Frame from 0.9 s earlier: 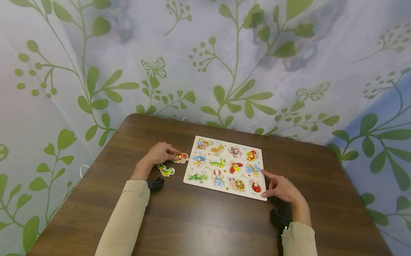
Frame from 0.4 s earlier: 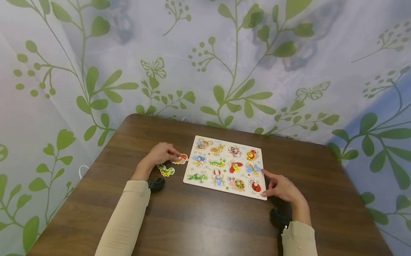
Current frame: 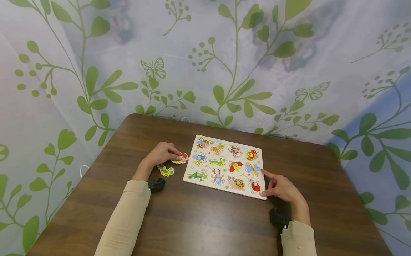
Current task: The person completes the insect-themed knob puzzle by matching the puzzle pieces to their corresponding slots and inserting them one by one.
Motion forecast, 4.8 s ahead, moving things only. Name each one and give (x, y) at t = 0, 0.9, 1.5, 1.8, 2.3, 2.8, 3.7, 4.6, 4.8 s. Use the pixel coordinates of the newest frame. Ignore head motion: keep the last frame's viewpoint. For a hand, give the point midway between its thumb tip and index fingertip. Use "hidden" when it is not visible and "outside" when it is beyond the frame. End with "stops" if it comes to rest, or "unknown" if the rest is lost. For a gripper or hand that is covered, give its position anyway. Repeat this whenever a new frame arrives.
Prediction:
red and yellow snail puzzle piece: (180, 158) (183, 152) (199, 150) (227, 144) (244, 145) (253, 147) (252, 153) stops
left hand: (184, 158) (186, 152) (203, 150) (232, 145) (249, 146) (259, 148) (257, 152) (198, 155) (187, 158)

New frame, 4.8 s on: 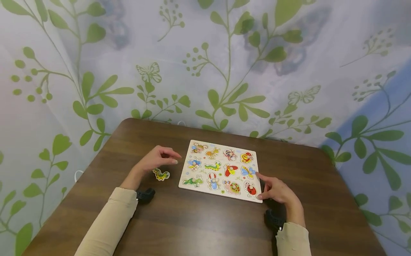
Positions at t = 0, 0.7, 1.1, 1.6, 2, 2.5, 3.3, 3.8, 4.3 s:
green caterpillar puzzle piece: (161, 175) (163, 174) (167, 166) (168, 164) (169, 160) (189, 157) (212, 161) (214, 165) (215, 166)
left hand: (181, 161) (166, 172) (170, 168) (172, 164) (172, 161) (192, 158) (217, 162) (219, 166) (217, 166)

